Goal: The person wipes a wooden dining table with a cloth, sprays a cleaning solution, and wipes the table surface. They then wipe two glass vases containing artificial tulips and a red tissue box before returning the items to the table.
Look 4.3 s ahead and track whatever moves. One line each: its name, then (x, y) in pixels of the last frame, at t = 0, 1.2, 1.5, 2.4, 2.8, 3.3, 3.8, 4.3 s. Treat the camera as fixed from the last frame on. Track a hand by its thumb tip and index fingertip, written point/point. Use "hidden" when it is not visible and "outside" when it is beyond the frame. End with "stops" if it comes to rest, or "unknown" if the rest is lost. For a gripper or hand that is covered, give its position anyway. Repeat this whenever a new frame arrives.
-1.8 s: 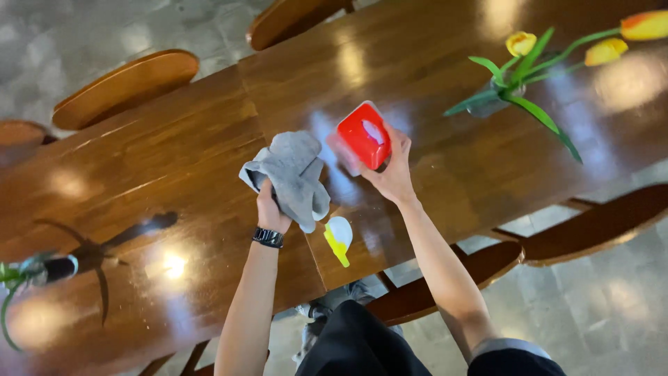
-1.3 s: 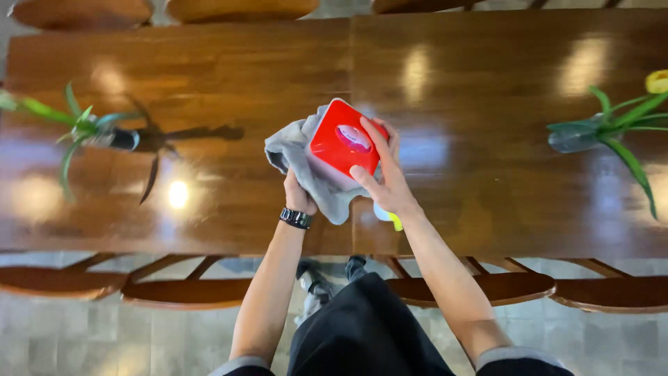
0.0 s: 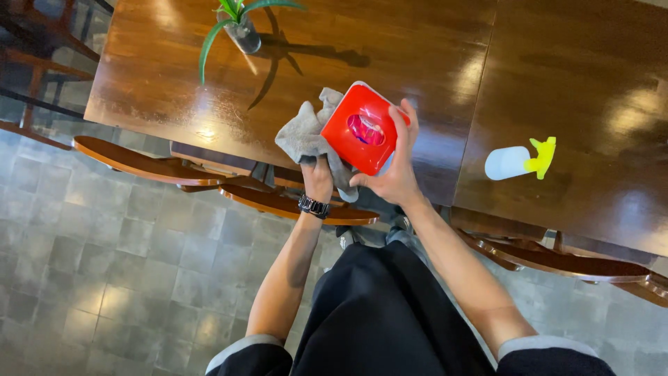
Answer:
gray cloth: (308, 134) (354, 101) (340, 115) (338, 142) (335, 148) (326, 149) (320, 152) (316, 153)
red-lidded tissue box: (364, 129) (401, 113) (389, 111) (360, 101) (355, 107) (348, 107) (345, 110) (341, 116)
left hand: (321, 148)/(322, 137) (355, 93)/(360, 88) (339, 86)/(352, 84) (316, 126)/(335, 99) (312, 134)/(331, 107) (303, 136)/(322, 109) (298, 131)/(321, 107) (294, 133)/(320, 108)
right hand: (347, 183)/(395, 110) (423, 109)/(403, 89) (416, 104)/(398, 86) (377, 137)/(377, 105) (370, 146)/(375, 111) (358, 161)/(358, 107) (350, 164)/(354, 114) (344, 174)/(348, 125)

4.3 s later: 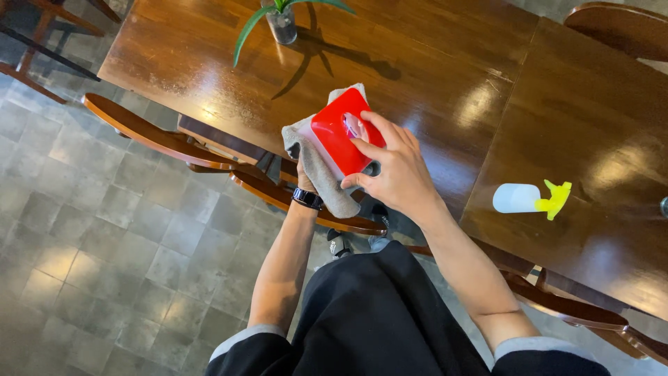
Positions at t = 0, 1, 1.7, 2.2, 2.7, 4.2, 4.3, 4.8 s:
gray cloth: (316, 162) (301, 165) (287, 124) (329, 136) (340, 115) (349, 117) (343, 135) (315, 139)
red-lidded tissue box: (348, 133) (317, 127) (329, 95) (302, 87) (309, 95) (317, 103) (311, 102) (283, 90)
left hand: (298, 140)/(328, 119) (275, 134)/(310, 112) (305, 126)/(306, 117) (289, 115)/(306, 106) (301, 132)/(306, 124) (311, 116)/(293, 104) (303, 112)/(286, 113) (276, 92)/(267, 95)
right hand: (342, 192)/(354, 144) (318, 155)/(308, 105) (338, 98)/(350, 80) (351, 144)/(351, 138) (329, 111)/(347, 92) (348, 95)/(346, 92) (345, 104)/(344, 103) (307, 108)/(304, 106)

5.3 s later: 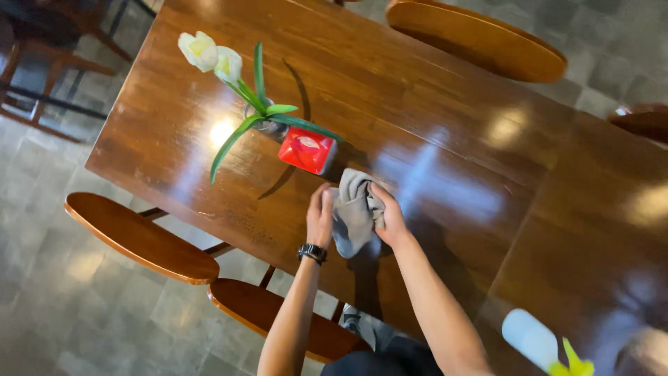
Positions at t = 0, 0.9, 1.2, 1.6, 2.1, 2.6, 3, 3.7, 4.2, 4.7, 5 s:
gray cloth: (354, 211) (517, 348) outside outside outside outside outside outside outside outside outside
glass vase with yellow tulips: hidden (656, 308) (656, 308) (656, 308) (656, 308) (656, 308) (656, 308) outside (663, 371) outside outside
left hand: (325, 193)/(322, 185) (532, 329)/(520, 315) outside outside outside outside outside outside outside outside outside
right hand: (373, 185)/(362, 181) (551, 355)/(544, 341) outside outside outside outside outside outside outside outside outside

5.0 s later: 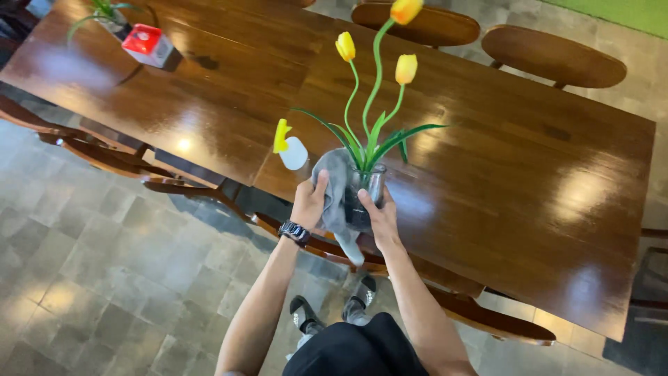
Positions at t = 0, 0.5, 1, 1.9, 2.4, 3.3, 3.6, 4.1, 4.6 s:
gray cloth: (338, 193) (309, 223) (251, 209) (167, 181) (178, 161) (92, 128) (97, 125) (101, 122) (118, 122)
glass vase with yellow tulips: (366, 195) (333, 203) (290, 200) (241, 171) (232, 170) (195, 147) (191, 135) (204, 134) (208, 131)
left hand: (323, 175)/(327, 187) (298, 220)/(310, 207) (261, 214)/(250, 188) (158, 184)/(156, 160) (160, 157)/(177, 150) (76, 120)/(101, 112) (83, 117)/(106, 108) (93, 121)/(117, 111) (105, 111)/(137, 110)
right hand: (360, 191)/(366, 178) (334, 199)/(321, 189) (279, 191)/(266, 184) (195, 155)/(202, 146) (179, 140)/(183, 130) (105, 117)/(114, 111) (85, 121)/(112, 91) (91, 125)/(117, 102) (112, 104)/(122, 96)

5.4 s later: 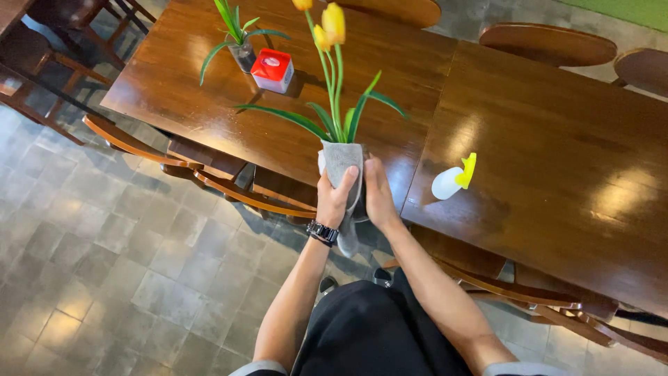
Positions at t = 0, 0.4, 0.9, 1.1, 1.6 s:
gray cloth: (342, 175) (331, 189) (335, 163) (325, 170) (320, 171)
glass vase with yellow tulips: (350, 180) (350, 180) (355, 175) (353, 173) (341, 117)
left hand: (352, 169)/(349, 157) (335, 164)/(339, 161) (341, 163)/(336, 155) (330, 162)/(336, 162) (280, 154)/(304, 147)
right hand: (371, 164)/(355, 159) (358, 164)/(356, 153) (358, 161)/(371, 147) (345, 167)/(353, 154) (330, 128)/(337, 117)

